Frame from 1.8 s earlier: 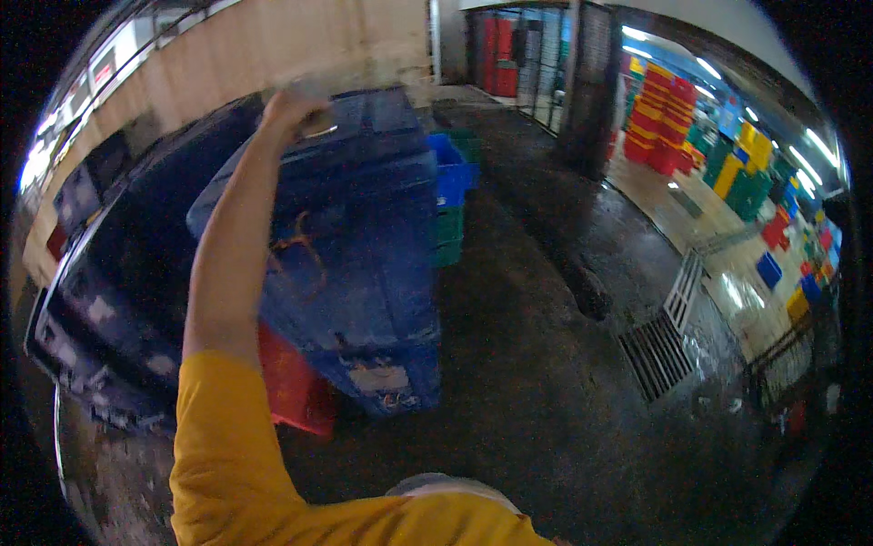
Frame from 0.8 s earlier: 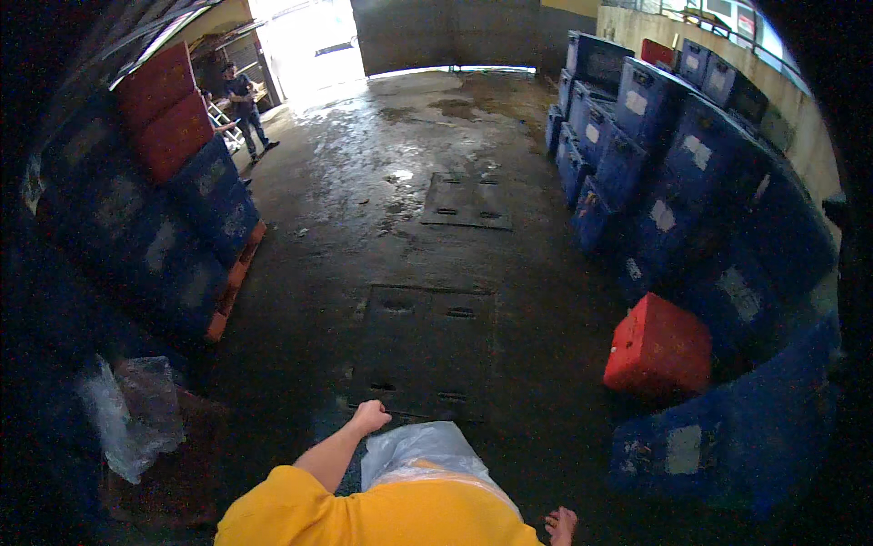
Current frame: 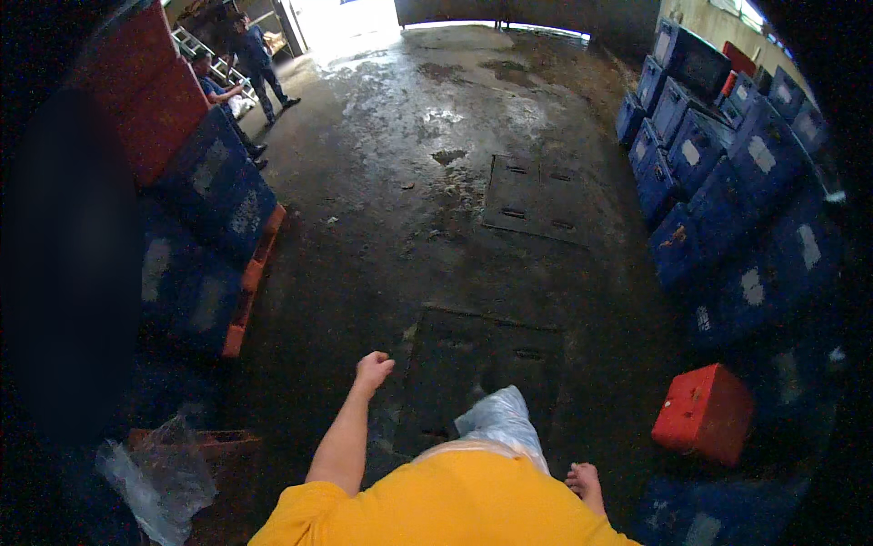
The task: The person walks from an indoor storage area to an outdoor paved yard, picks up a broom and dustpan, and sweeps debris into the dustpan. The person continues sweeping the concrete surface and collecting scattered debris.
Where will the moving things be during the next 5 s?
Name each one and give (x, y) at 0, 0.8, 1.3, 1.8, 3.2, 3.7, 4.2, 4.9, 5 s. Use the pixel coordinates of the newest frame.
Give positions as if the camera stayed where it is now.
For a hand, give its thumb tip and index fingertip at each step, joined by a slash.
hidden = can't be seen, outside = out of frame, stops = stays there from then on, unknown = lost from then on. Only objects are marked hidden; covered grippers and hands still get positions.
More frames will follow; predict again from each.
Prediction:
left hand: (390, 366)/(385, 362) (366, 244)/(364, 249) (379, 131)/(377, 137) (367, 117)/(365, 119) (357, 31)/(357, 32) (358, 41)/(358, 42) (356, 16)/(356, 17) (361, 10)/(361, 11) (362, 10)/(363, 11)
right hand: (569, 462)/(569, 466) (518, 216)/(522, 223) (497, 155)/(498, 159) (456, 85)/(457, 88) (419, 49)/(419, 49) (401, 17)/(401, 18) stops

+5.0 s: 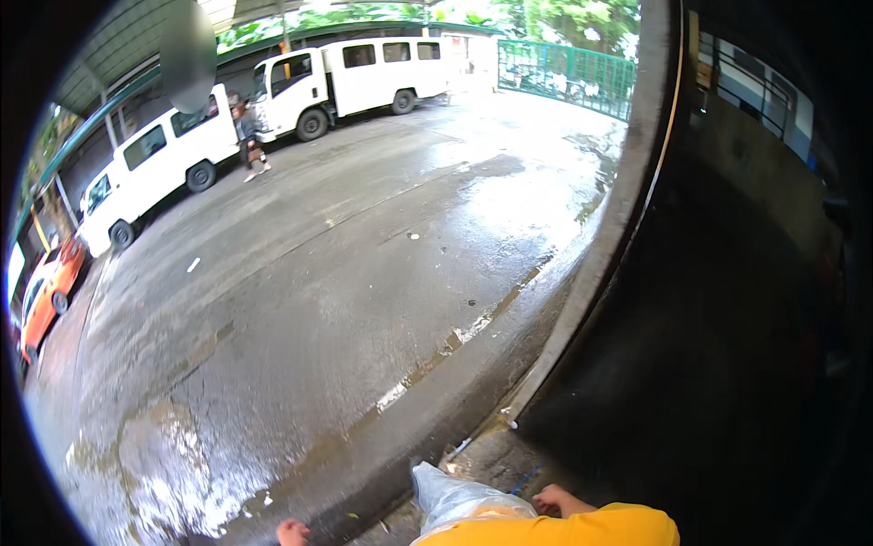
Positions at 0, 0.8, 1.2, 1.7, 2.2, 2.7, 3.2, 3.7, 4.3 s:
left hand: (301, 524)/(300, 520) (304, 358)/(303, 361) (334, 210)/(334, 213) (352, 227)/(351, 230) (394, 144)/(395, 146) (404, 156)/(403, 158) (428, 120)/(428, 122) (433, 128)/(432, 129) (455, 107)/(456, 108)
right hand: (528, 497)/(535, 502) (422, 304)/(427, 310) (444, 276)/(446, 283) (444, 167)/(445, 170) (446, 195)/(445, 198) (464, 136)/(465, 139) (465, 146)/(465, 149) (476, 117)/(477, 120) (483, 126)/(482, 127)

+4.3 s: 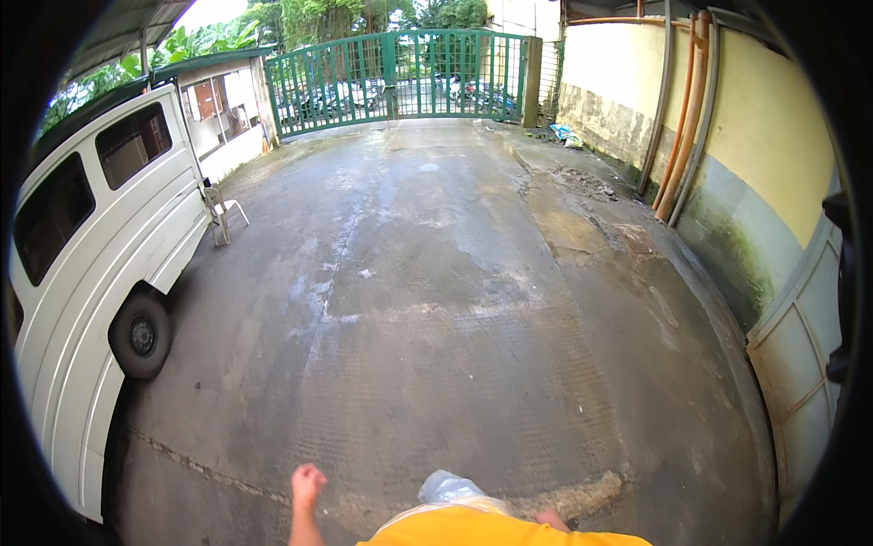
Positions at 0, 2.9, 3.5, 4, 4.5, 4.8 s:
left hand: (317, 477)/(319, 474) (262, 117)/(265, 114) (260, 116)/(262, 115) (257, 114)/(258, 114) (244, 150)/(245, 150) (248, 167)/(248, 167)

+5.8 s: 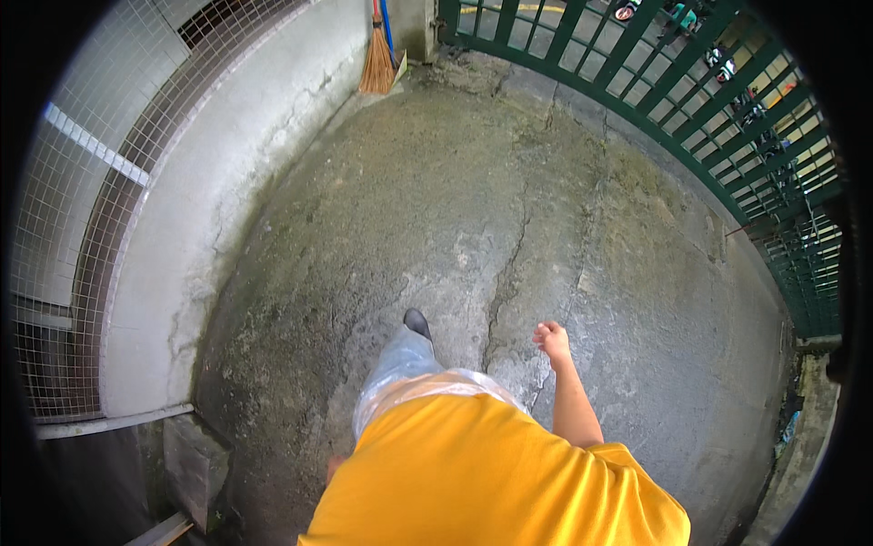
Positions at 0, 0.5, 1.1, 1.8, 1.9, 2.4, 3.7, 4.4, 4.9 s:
red-handled stick broom: (377, 34) (377, 34) (377, 34) outside outside outside (591, 95) (539, 487) outside
dustpan with blue handle: (396, 68) (396, 68) (396, 68) (396, 68) (396, 68) (383, 70) (322, 181) (306, 361) (325, 448)
left hand: (349, 437)/(350, 438) (327, 144)/(328, 144) (342, 177)/(343, 183) outside outside outside (550, 119)/(555, 123) (519, 412)/(522, 399) (534, 473)/(535, 473)
right hand: (539, 332)/(538, 332) (523, 283)/(523, 291) (479, 77)/(480, 83) (436, 27)/(438, 30) (422, 14)/(424, 17) (378, 13)/(378, 12) (257, 105)/(264, 102) (185, 314)/(192, 310) (213, 486)/(209, 476)

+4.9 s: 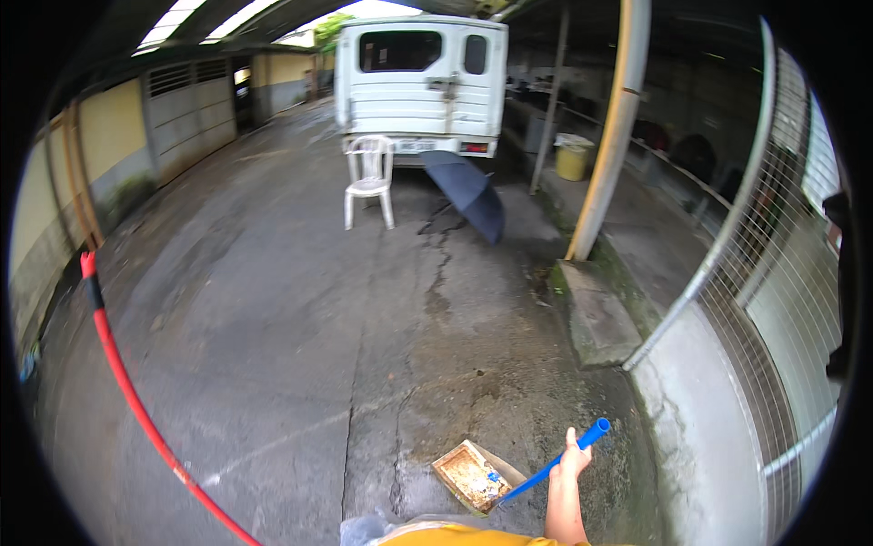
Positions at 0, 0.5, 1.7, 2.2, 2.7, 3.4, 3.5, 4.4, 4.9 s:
red-handled stick broom: (166, 456) (202, 242) (314, 132) (277, 173) (258, 198) (193, 218) (194, 207) (210, 167) (212, 173)
dustpan with blue handle: (483, 479) (420, 397) (336, 287) (325, 256) (307, 220) (285, 189) (281, 187) (260, 176) (241, 172)
left hand: (300, 545)/(299, 545) (237, 337)/(238, 340) (322, 199)/(321, 200) (298, 181)/(298, 182) (249, 213)/(250, 214) (212, 216)/(210, 219) (213, 207)/(211, 209) (213, 160)/(210, 163) (211, 168)/(212, 170)
right hand: (571, 431)/(576, 435) (447, 340)/(451, 349) (316, 215)/(313, 221) (316, 176)/(317, 181) (307, 157)/(307, 158) (288, 139)/(289, 141) (287, 137)/(288, 139) (260, 133)/(261, 134) (243, 134)/(244, 134)

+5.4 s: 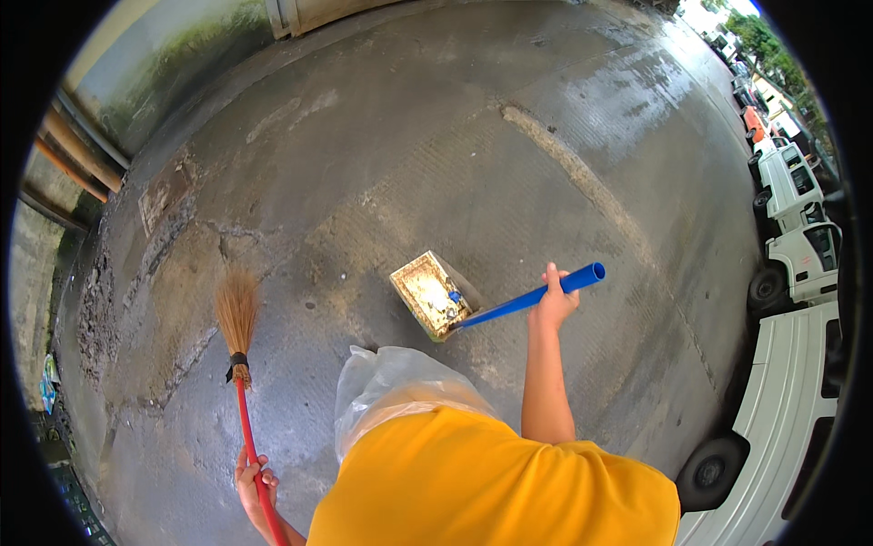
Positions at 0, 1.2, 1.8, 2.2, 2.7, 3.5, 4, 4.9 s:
red-handled stick broom: (245, 423) (380, 107) (389, 77) (399, 15) (411, 4) outside outside outside
dustpan with blue handle: (438, 299) (488, 142) (487, 118) (486, 66) (487, 28) (497, 14) (503, 17) (503, 3)
left hand: (256, 464)/(245, 444) (370, 102)/(379, 113) (380, 70)/(387, 82) (391, 12)/(393, 19) (407, 4)/(409, 6) outside outside outside
right hand: (552, 266)/(557, 276) (546, 164)/(546, 171) (552, 129)/(552, 134) (552, 69)/(552, 72) (525, 34)/(527, 35) (540, 13)/(541, 15) (536, 20)/(539, 21) (521, 5)/(524, 6)

